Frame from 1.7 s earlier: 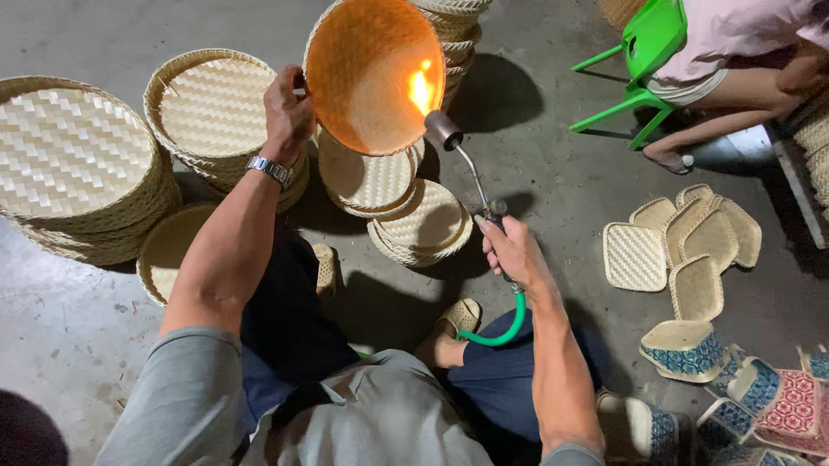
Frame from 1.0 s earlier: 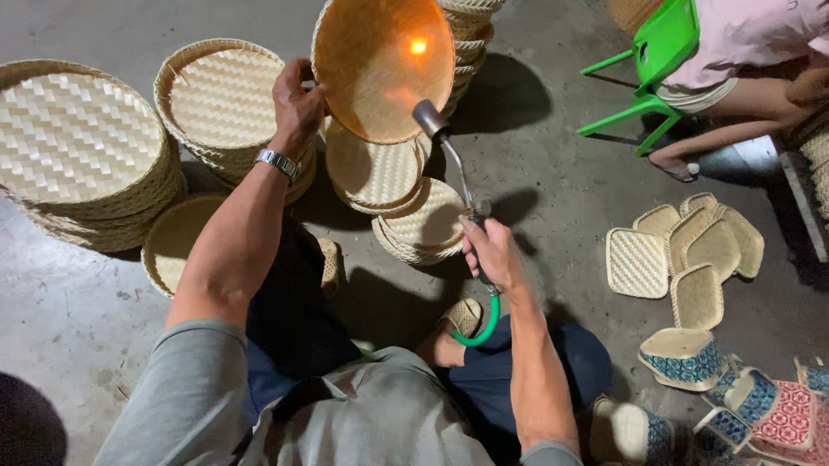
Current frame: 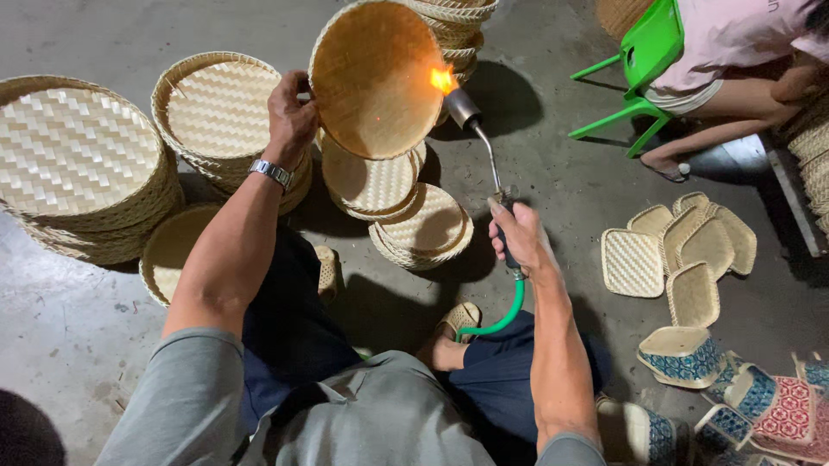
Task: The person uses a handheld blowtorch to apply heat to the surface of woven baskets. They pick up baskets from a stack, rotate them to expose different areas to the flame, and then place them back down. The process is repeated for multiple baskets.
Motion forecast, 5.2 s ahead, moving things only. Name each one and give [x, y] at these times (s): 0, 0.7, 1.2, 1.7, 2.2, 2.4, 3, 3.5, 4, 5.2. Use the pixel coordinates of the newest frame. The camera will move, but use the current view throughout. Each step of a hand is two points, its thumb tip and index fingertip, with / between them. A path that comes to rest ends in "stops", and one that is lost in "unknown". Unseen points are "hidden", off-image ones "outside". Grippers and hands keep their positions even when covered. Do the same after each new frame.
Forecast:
blowtorch with green hose: [495, 175] [451, 151] [468, 142] [533, 121] [516, 147] [498, 154] [436, 203] [459, 196] [478, 188] [490, 154]
round woven bamboo basket: [377, 79] [392, 116] [397, 95] [445, 104] [428, 213] [418, 223] [393, 97] [370, 75] [370, 78] [383, 98]
left hand: [317, 100]/[315, 79] [329, 112]/[334, 91] [338, 108]/[335, 93] [377, 147]/[375, 132] [390, 136]/[389, 108] [401, 161]/[410, 147] [332, 86]/[334, 81] [305, 68]/[306, 59] [306, 71]/[308, 64] [320, 78]/[323, 76]
right hand: [493, 204]/[497, 222] [454, 179]/[460, 199] [461, 179]/[462, 199] [490, 160]/[503, 165] [494, 204]/[509, 201] [481, 204]/[495, 200] [451, 235]/[452, 254] [462, 229]/[466, 245] [479, 217]/[484, 236] [491, 177]/[495, 203]

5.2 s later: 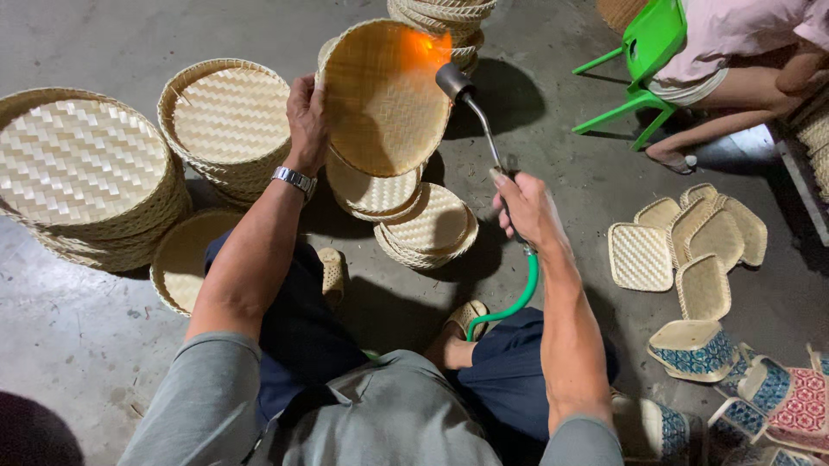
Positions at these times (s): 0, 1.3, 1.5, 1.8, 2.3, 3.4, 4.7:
blowtorch with green hose: [494, 151] [447, 161] [503, 167] [526, 189] [503, 201] [449, 183] [504, 169]
round woven bamboo basket: [385, 98] [404, 133] [395, 155] [372, 168] [372, 148] [379, 100] [374, 66]
left hand: [321, 80]/[325, 79] [345, 113]/[347, 78] [361, 126]/[358, 107] [374, 191]/[375, 158] [363, 121]/[349, 121] [330, 91]/[335, 97] [291, 73]/[299, 71]
right hand: [496, 174]/[500, 201] [460, 197]/[465, 215] [501, 198]/[498, 217] [523, 216]/[520, 237] [502, 228]/[503, 251] [458, 221]/[461, 244] [510, 201]/[509, 228]

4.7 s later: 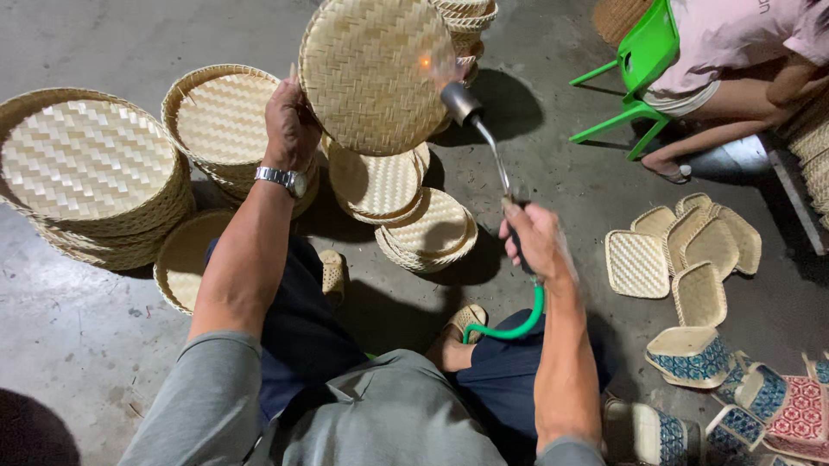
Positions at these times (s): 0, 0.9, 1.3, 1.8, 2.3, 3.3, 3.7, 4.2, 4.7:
blowtorch with green hose: [503, 175] [443, 196] [431, 210] [460, 196] [479, 202] [506, 197] [466, 192] [491, 183] [455, 201]
round woven bamboo basket: [377, 74] [353, 69] [349, 65] [334, 58] [345, 65] [360, 117] [369, 121] [373, 118] [376, 94]
left hand: [296, 79]/[304, 78] [282, 82]/[296, 69] [273, 75]/[284, 66] [263, 71]/[278, 56] [258, 71]/[276, 57] [286, 81]/[291, 86] [305, 87]/[308, 95] [312, 86]/[312, 99] [311, 91]/[312, 95]
right hand: [509, 206]/[507, 232] [459, 229]/[458, 248] [451, 242]/[452, 259] [468, 230]/[468, 250] [493, 230]/[491, 254] [518, 220]/[516, 246] [487, 218]/[489, 242] [495, 205]/[499, 233] [468, 228]/[474, 251]

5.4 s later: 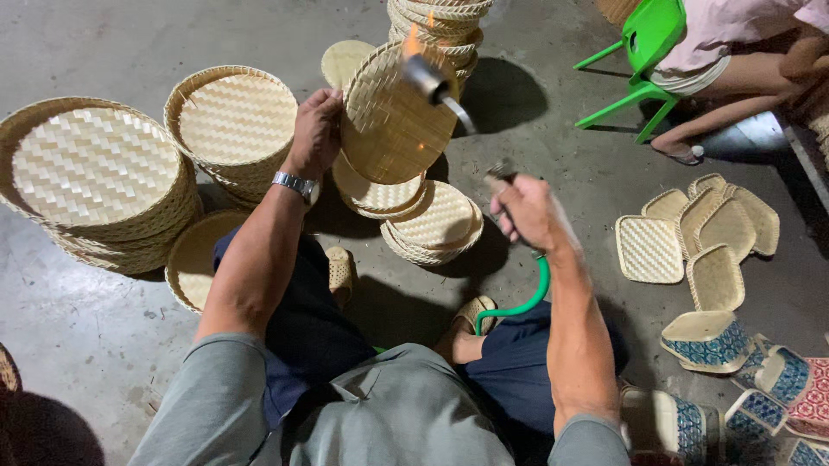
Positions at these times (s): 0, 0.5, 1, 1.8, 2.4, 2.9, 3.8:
blowtorch with green hose: [482, 153] [455, 201] [458, 176] [491, 204] [502, 188] [545, 181] [556, 174]
round woven bamboo basket: [398, 113] [374, 89] [386, 110] [366, 73] [347, 66] [160, 221] [248, 253]
left hand: [336, 89]/[341, 97] [311, 84]/[317, 90] [330, 84]/[332, 97] [296, 81]/[304, 72] [292, 65]/[299, 55] [205, 284]/[198, 273] [299, 291]/[299, 280]
right hand: [494, 183]/[499, 209] [473, 228]/[486, 250] [481, 211]/[482, 225] [504, 232]/[509, 255] [513, 224]/[518, 248] [548, 211]/[545, 224] [564, 209]/[562, 221]

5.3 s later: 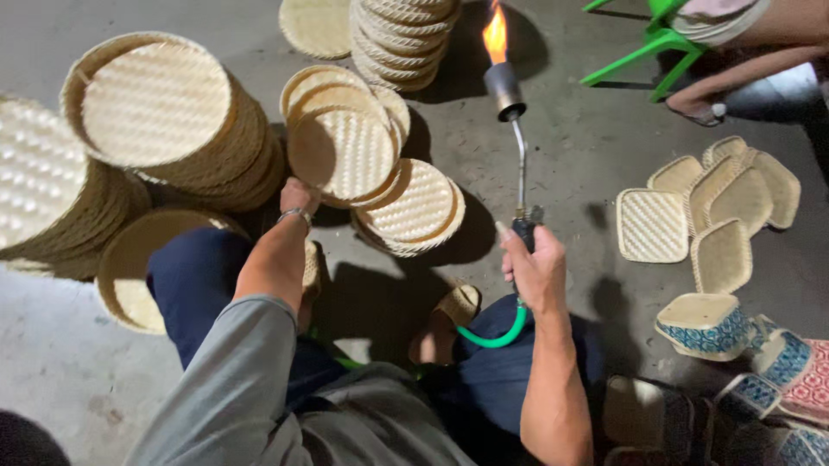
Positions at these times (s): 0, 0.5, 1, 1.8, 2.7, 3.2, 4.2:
blowtorch with green hose: [522, 181] [509, 178] [446, 203] [437, 183] [468, 165] [466, 136] [413, 151]
round woven bamboo basket: [342, 153] [345, 148] [346, 52] [325, 38] [333, 53] [348, 78] [358, 88]
left hand: [323, 184]/[305, 183] [317, 170]/[307, 171] [310, 88]/[297, 81] [265, 64]/[255, 44] [257, 89]/[260, 53] [267, 87]/[273, 68] [289, 77]/[286, 63]
right hand: [504, 230]/[508, 241] [495, 229]/[502, 241] [457, 240]/[466, 255] [446, 221]/[456, 233] [472, 198]/[482, 215] [467, 170]/[476, 190] [428, 190]/[438, 206]

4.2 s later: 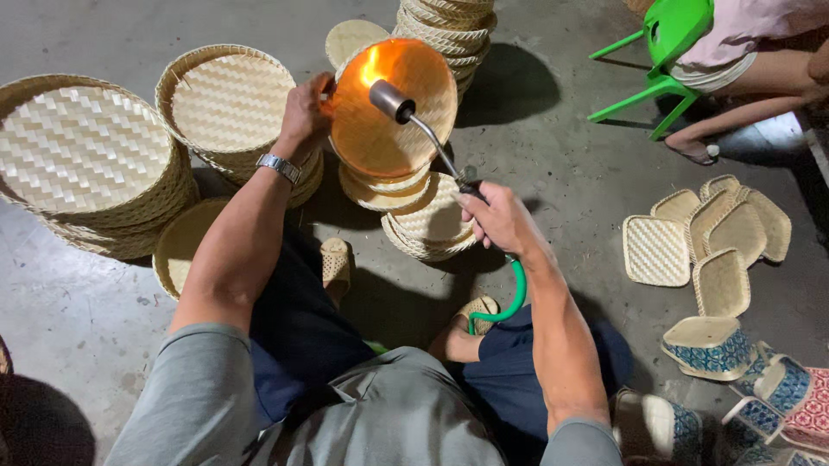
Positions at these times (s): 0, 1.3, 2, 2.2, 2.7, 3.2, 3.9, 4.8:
blowtorch with green hose: [447, 160] [531, 119] [496, 138] [507, 132] [440, 192] [467, 182] [474, 178] [444, 144]
round woven bamboo basket: [392, 109] [421, 84] [425, 206] [416, 200] [385, 74] [344, 54] [351, 66] [391, 105]
left hand: [334, 94]/[334, 82] [353, 107]/[354, 98] [409, 162]/[414, 118] [386, 143]/[395, 128] [318, 68]/[322, 57] [267, 64]/[270, 53] [279, 64]/[283, 60] [328, 80]/[334, 76]
right hand: [459, 196]/[466, 212] [495, 159]/[504, 165] [482, 196]/[497, 193] [490, 183]/[499, 190] [456, 226]/[463, 251] [474, 221]/[477, 243] [484, 206]/[490, 229] [460, 186]/[467, 207]

